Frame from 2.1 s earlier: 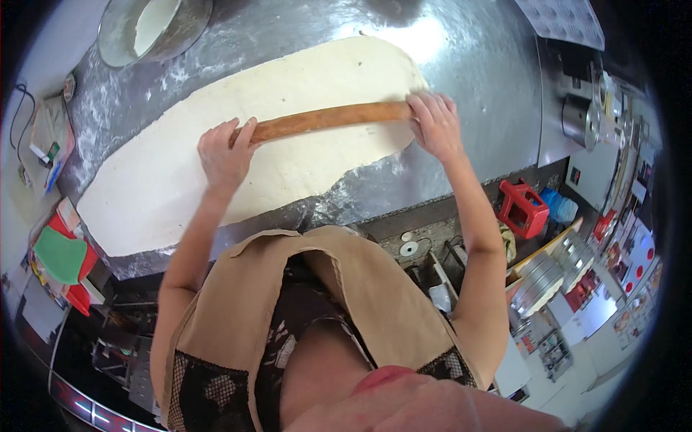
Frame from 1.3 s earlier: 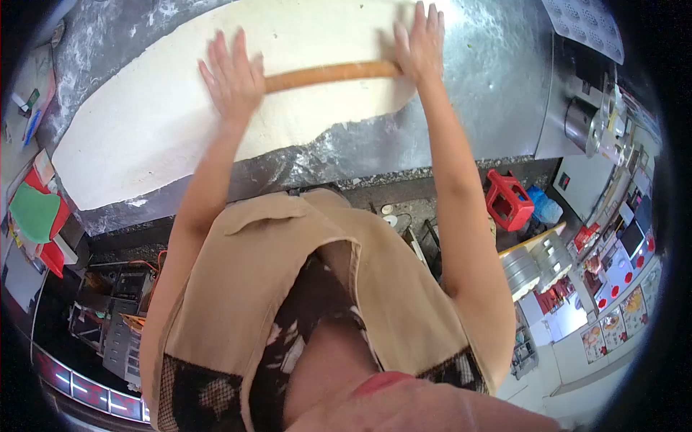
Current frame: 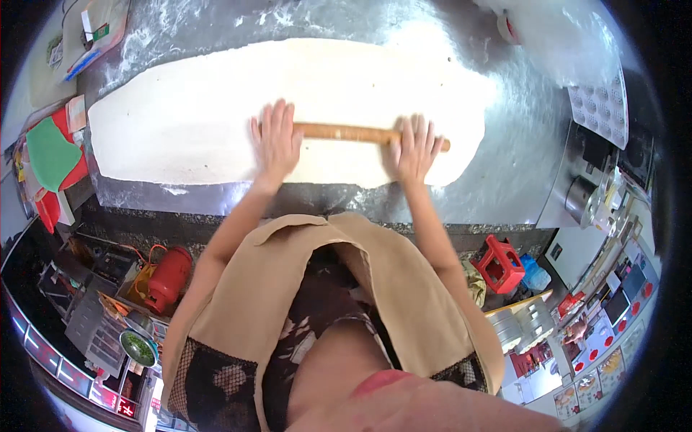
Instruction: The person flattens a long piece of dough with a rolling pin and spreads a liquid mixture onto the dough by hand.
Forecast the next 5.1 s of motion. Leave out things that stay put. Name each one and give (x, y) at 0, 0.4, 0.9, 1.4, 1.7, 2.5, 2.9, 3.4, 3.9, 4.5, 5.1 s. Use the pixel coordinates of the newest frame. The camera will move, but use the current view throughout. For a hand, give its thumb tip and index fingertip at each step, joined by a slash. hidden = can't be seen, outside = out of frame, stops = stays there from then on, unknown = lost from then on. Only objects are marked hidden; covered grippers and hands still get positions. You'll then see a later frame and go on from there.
wooden rolling pin: (355, 134) (370, 101) (382, 103) (398, 88) (398, 111) (243, 131) (224, 67) (222, 46) (231, 62) (239, 178) (131, 139)
left hand: (299, 132)/(290, 106) (316, 81)/(314, 56) (329, 107)/(328, 78) (343, 87)/(336, 54) (348, 71)/(341, 41) (187, 142)/(188, 128) (178, 49)/(168, 32) (177, 23)/(168, 8) (182, 56)/(175, 40) (203, 183)/(198, 164) (104, 141)/(103, 132)
right hand: (393, 137)/(408, 117) (415, 90)/(433, 77) (435, 106)/(451, 90) (442, 101)/(464, 83) (455, 78)/(476, 63) (308, 138)/(312, 120) (289, 19)/outside (275, 1)/outside (274, 39)/(282, 17) (285, 187)/(293, 169) (165, 135)/(165, 118)

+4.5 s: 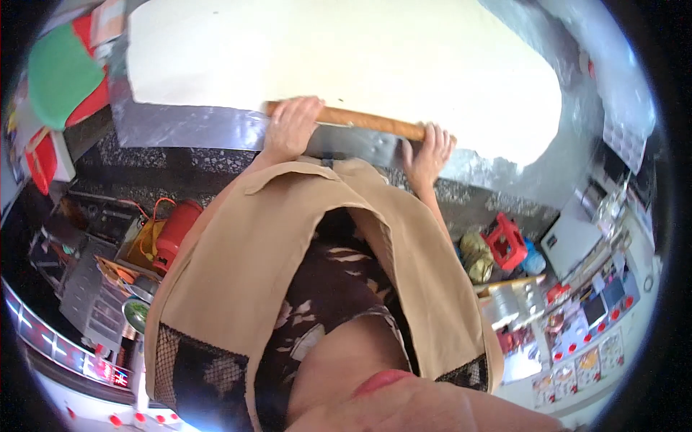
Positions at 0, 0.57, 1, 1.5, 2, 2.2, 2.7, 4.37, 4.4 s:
wooden rolling pin: (365, 121) (212, 49) (207, 94) (207, 24) outside outside (251, 18) (484, 147) (483, 151)
left hand: (313, 120)/(316, 95) (154, 52)/(157, 38) (169, 109)/(164, 88) (160, 31)/(150, 15) outside outside (192, 33)/(195, 13) (466, 124)/(476, 103) (462, 139)/(472, 118)
right hand: (408, 141)/(427, 125) (275, 50)/(289, 28) (258, 105)/(271, 86) (266, 4)/outside outside outside (315, 28)/(323, 15) (515, 149)/(532, 141) (512, 160)/(528, 152)

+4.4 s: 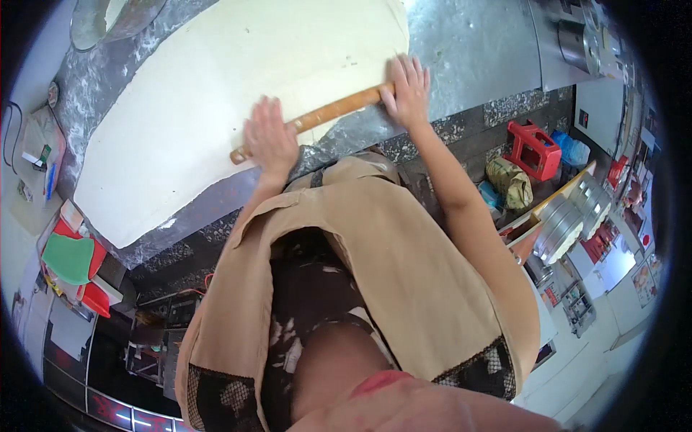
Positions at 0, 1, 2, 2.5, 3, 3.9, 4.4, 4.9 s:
wooden rolling pin: (322, 114) (278, 20) (132, 76) (99, 170) (81, 186) (76, 190) (86, 143) (76, 141)
left hand: (291, 124)/(277, 100) (271, 23)/(252, 7) (115, 65)/(101, 66) (103, 180)/(94, 173) (72, 166)/(64, 162) (77, 171)/(65, 170) (119, 221)/(106, 226) (126, 225)/(129, 227)
right hand: (380, 86)/(394, 59) outside (185, 2)/outside (144, 110)/(140, 97) (76, 123)/(72, 110) (84, 145)/(81, 126) (116, 105)/(115, 99) (92, 197)/(88, 192)

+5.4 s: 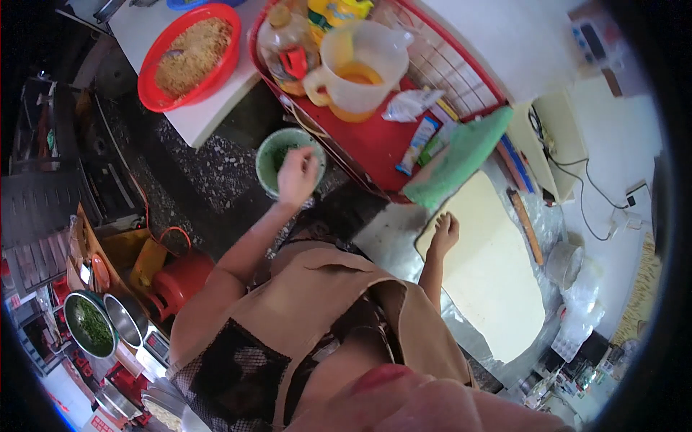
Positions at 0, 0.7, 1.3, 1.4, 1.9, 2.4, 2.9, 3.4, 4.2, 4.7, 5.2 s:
small steel pot: hidden hidden outside outside outside (303, 235) (385, 237) (363, 225) (393, 229) (398, 233) (402, 229)
round metal pot lid: hidden hidden outside outside outside (319, 261) (420, 258) (534, 221) (532, 234) stops
metal spoon: hidden hidden hidden hidden hidden hidden hidden (375, 233) (396, 235) (406, 237) (391, 242)
left hand: (315, 159)/(311, 151) outside outside outside outside (285, 208)/(285, 210) (369, 219)/(367, 222) (336, 217)/(334, 216) (363, 223)/(362, 222) (372, 235)/(370, 218) (388, 204)/(397, 189)
right hand: (447, 215)/(446, 212) (454, 175)/(460, 198) (468, 203)/(470, 222) (465, 208)/(465, 226) (449, 160)/(454, 182) (380, 270)/(384, 266) (390, 243)/(396, 234) (530, 219)/(533, 222) (405, 242)/(408, 242) (413, 233)/(414, 231) (397, 246)/(393, 242)

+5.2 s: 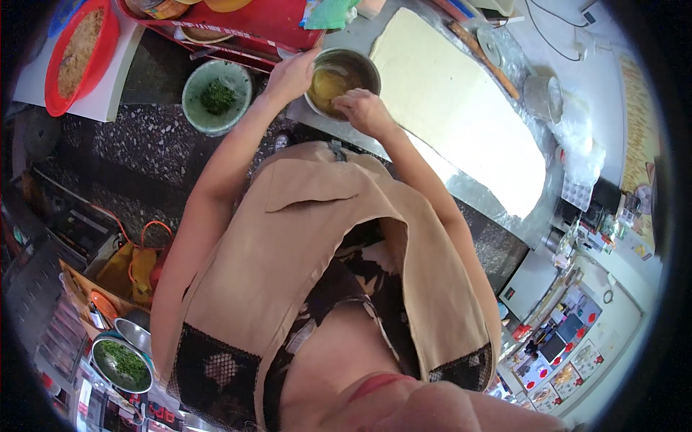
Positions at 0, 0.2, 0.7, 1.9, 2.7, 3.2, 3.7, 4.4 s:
metal spoon: (336, 102) (354, 87) (350, 88) (346, 69) (357, 73) (344, 82) (344, 78) (357, 77)
left hand: (315, 64)/(318, 46) (317, 84)/(308, 65) (305, 65)/(304, 46) (325, 97)/(316, 77) (322, 94)/(317, 79) (321, 95)/(314, 77) (322, 93)/(313, 73) (321, 94)/(311, 79)
right hand: (344, 103)/(338, 101) (364, 89)/(362, 86) (358, 91)/(354, 89) (353, 62)/(351, 61) (366, 73)/(359, 70) (353, 81)/(350, 79) (349, 75)/(348, 74) (359, 74)/(357, 75)

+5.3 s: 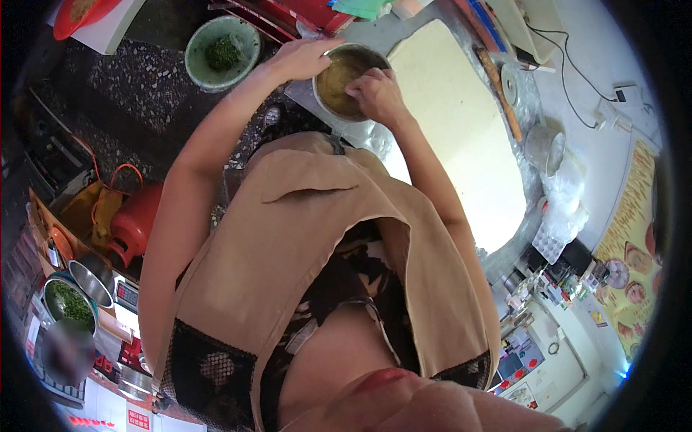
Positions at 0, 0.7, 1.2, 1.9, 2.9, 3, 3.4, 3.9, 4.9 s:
small steel pot: (353, 82) (360, 84) (359, 82) (356, 88) (350, 88) (354, 88) (348, 90) (350, 89) (434, 106)
metal spoon: (348, 90) (357, 71) (367, 100) (354, 82) (368, 75) (350, 80) (356, 98) (340, 94) (426, 113)
left hand: (321, 57)/(343, 37) (319, 95)/(315, 89) (319, 80)/(316, 70) (323, 89)/(315, 79) (330, 60)/(332, 46) (333, 59)/(334, 40) (315, 96)/(310, 96) (319, 77)/(312, 81) (418, 85)/(404, 85)
right hand: (356, 89)/(352, 89) (359, 75)/(358, 72) (376, 108)/(371, 101) (358, 96)/(353, 83) (377, 92)/(371, 80) (359, 90)/(357, 82) (362, 98)/(359, 92) (355, 102)/(347, 94) (440, 121)/(438, 114)

